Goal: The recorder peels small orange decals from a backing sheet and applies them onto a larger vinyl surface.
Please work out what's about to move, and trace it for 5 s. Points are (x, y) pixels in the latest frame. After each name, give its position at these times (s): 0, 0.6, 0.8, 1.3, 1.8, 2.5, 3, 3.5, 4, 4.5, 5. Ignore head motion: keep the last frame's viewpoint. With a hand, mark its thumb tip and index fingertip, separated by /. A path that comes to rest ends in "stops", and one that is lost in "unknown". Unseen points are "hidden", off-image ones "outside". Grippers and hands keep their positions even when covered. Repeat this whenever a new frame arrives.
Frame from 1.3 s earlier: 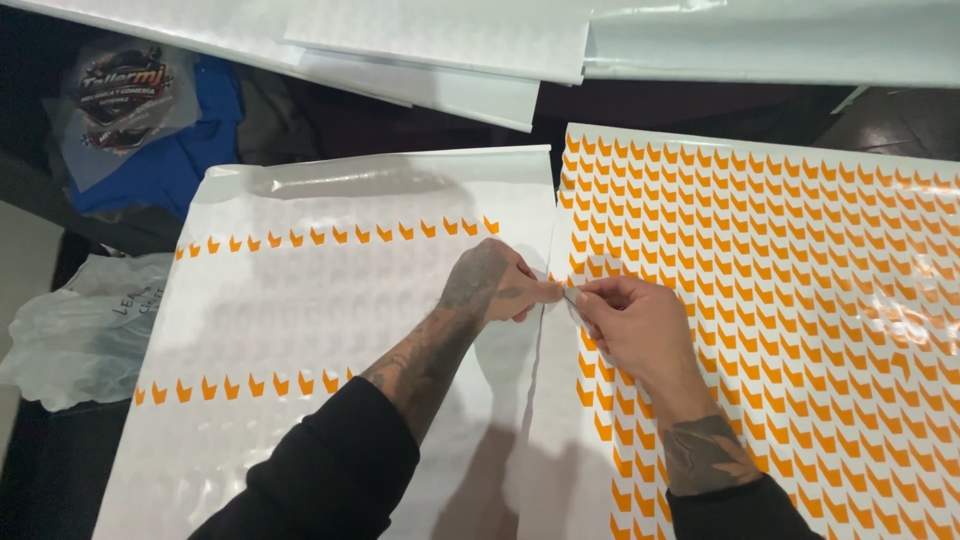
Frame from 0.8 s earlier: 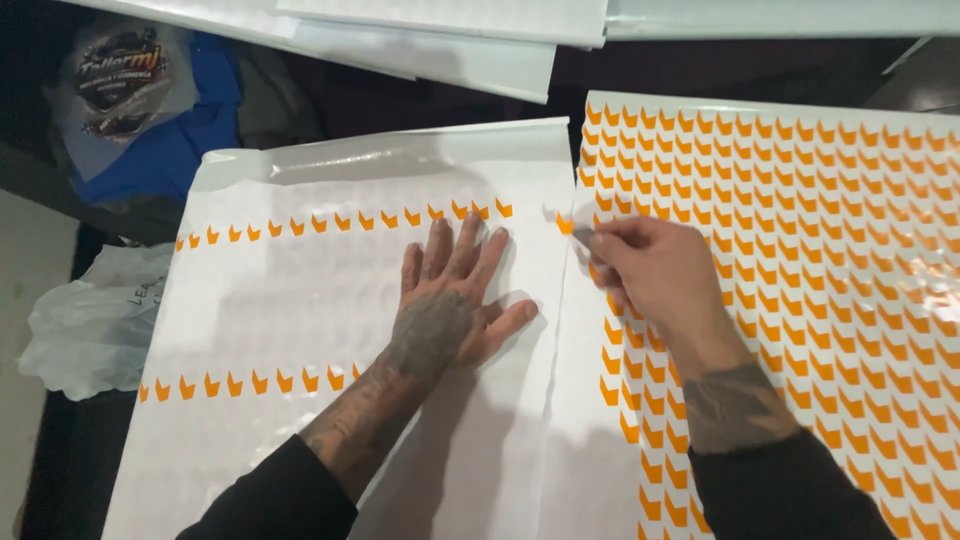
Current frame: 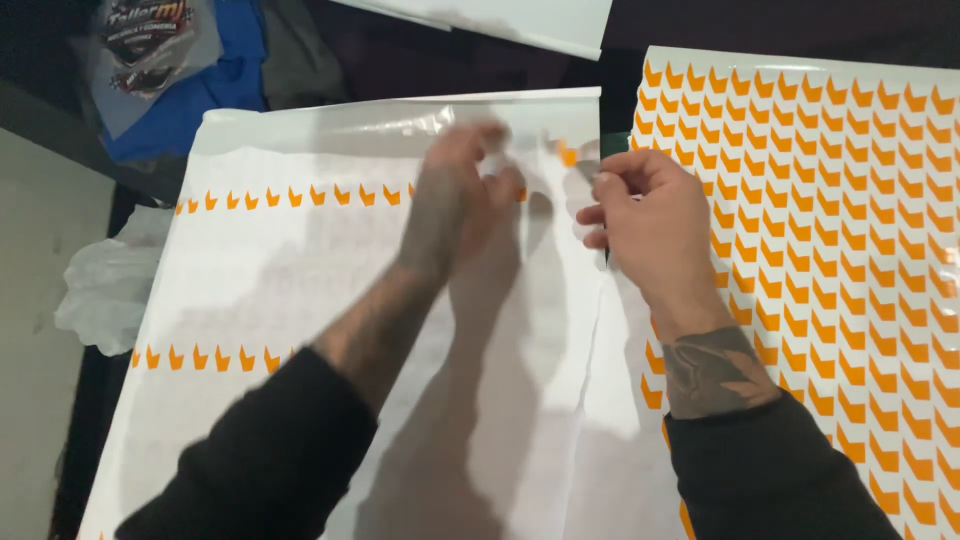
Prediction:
small metal craft blade: (588, 170) (560, 201) (559, 201) (561, 203) (562, 202) (563, 203) (563, 201) (705, 184) (666, 294) (663, 285) (662, 258)
small orange chevron decal: (567, 154) (542, 189) stops
small orange chevron decal: hidden hidden hidden hidden hidden hidden hidden hidden (665, 279) (660, 275) (639, 239)
left hand: (510, 165)/(499, 125) (553, 277)/(511, 190) (552, 276)/(511, 189) (552, 278)/(511, 192) (552, 279)/(514, 192) (553, 280)/(513, 188) (555, 277)/(532, 187) (555, 266)/(532, 184) (642, 276)/(598, 302) (647, 268)/(608, 292) (575, 274)/(552, 263)
right hand: (606, 174)/(601, 172) (574, 193)/(575, 197) (575, 192)/(576, 197) (575, 192)/(576, 197) (576, 191)/(576, 196) (578, 190)/(577, 198) (578, 190)/(577, 198) (714, 184)/(715, 185) (675, 283)/(677, 290) (674, 278)/(675, 286) (673, 261)/(667, 271)

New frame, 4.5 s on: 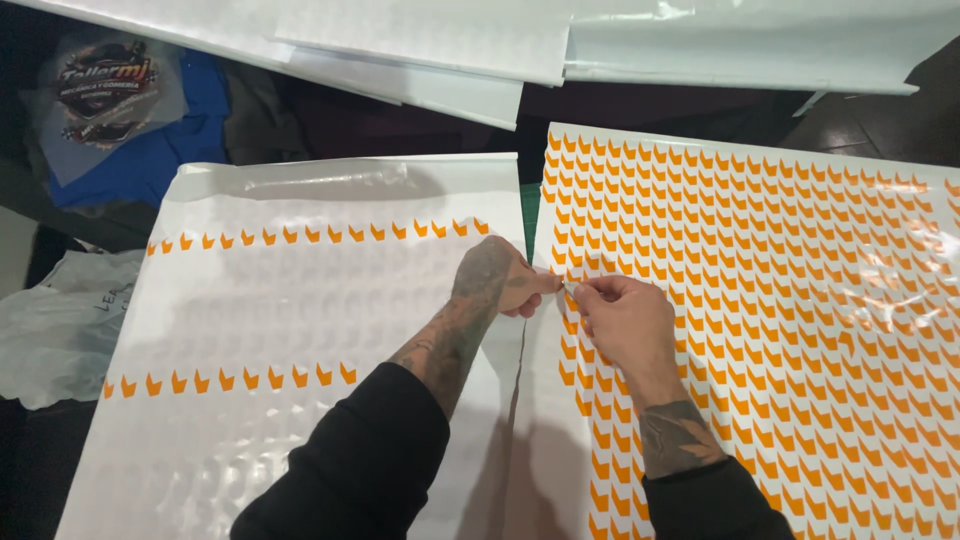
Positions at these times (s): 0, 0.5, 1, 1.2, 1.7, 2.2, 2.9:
small metal craft blade: (571, 293) (569, 272) (519, 229) (515, 233) stops
small orange chevron decal: (569, 285) (552, 259) (505, 222) stops
left hand: (560, 281)/(534, 300) (508, 287)/(491, 282) (489, 290)/(475, 237) (488, 290)/(473, 237) (484, 291)/(465, 237) (487, 286)/(478, 227) (495, 289)/(492, 227)
right hand: (578, 286)/(580, 293) (576, 274)/(573, 282) (529, 228)/(528, 233) stops

